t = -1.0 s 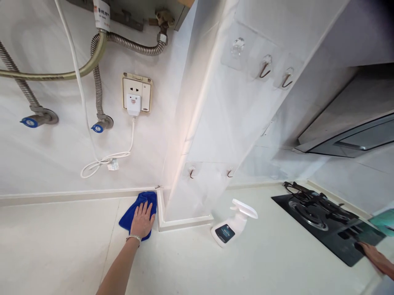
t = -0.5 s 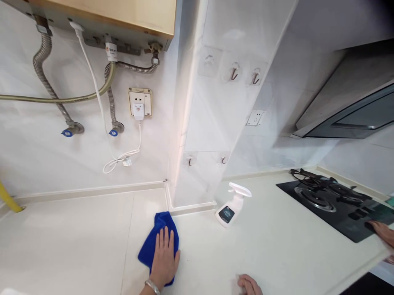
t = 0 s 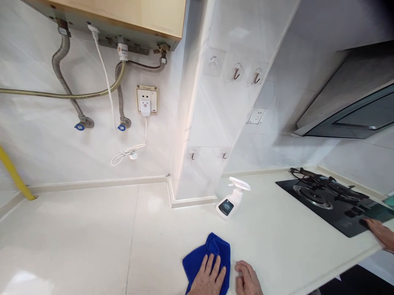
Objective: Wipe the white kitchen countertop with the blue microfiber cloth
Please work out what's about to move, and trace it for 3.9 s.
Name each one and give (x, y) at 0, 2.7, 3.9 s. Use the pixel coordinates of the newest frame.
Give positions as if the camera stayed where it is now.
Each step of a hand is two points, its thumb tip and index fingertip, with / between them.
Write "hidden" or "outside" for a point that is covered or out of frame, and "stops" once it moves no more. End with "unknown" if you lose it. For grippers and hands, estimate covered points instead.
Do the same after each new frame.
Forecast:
blue microfiber cloth: (207, 259) (79, 246) (192, 262)
left hand: outside/(227, 268) (101, 248)/(81, 242) (197, 281)/(208, 260)

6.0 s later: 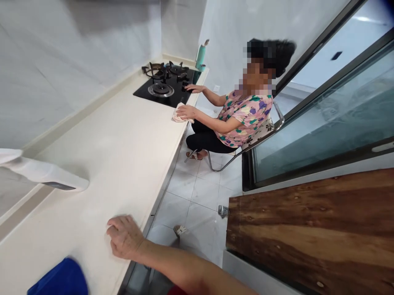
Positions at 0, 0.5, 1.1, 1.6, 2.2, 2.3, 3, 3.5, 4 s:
right hand: (111, 242)/(108, 236) (113, 245)/(111, 239) (125, 246)/(112, 238) (128, 244)/(116, 239) (129, 245)/(118, 241) (129, 246)/(119, 241) (132, 246)/(120, 242) (132, 242)/(121, 239) (105, 269)/(75, 267)

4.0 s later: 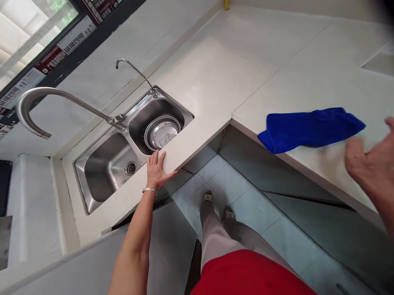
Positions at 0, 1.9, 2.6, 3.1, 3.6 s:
blue microfiber cloth: (310, 129) hidden hidden (292, 129) (291, 130)
left hand: (175, 171)/(164, 153) (179, 177)/(165, 156) (174, 170)/(164, 155) (165, 162)/(156, 153) (172, 167)/(163, 153)

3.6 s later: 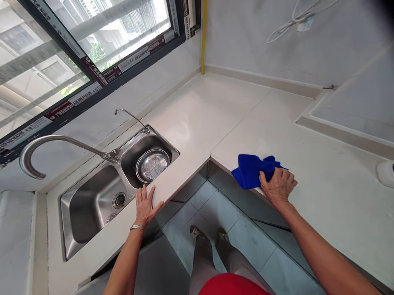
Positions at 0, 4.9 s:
blue microfiber cloth: (257, 170) (194, 185)
left hand: (162, 201)/(153, 187) (196, 133)/(192, 124)
right hand: (261, 173)/(271, 169) (193, 183)/(194, 184)

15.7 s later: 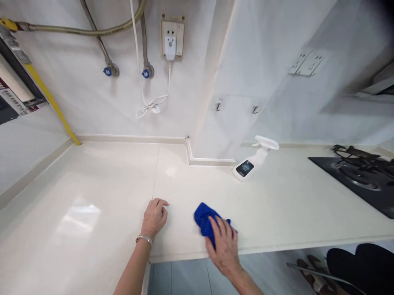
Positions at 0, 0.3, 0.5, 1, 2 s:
blue microfiber cloth: (210, 222) (176, 210) (174, 207) (170, 212) (184, 198)
right hand: (210, 237)/(210, 217) (169, 228)/(168, 207) (168, 224)/(164, 204) (171, 227)/(162, 210) (190, 190)/(187, 192)

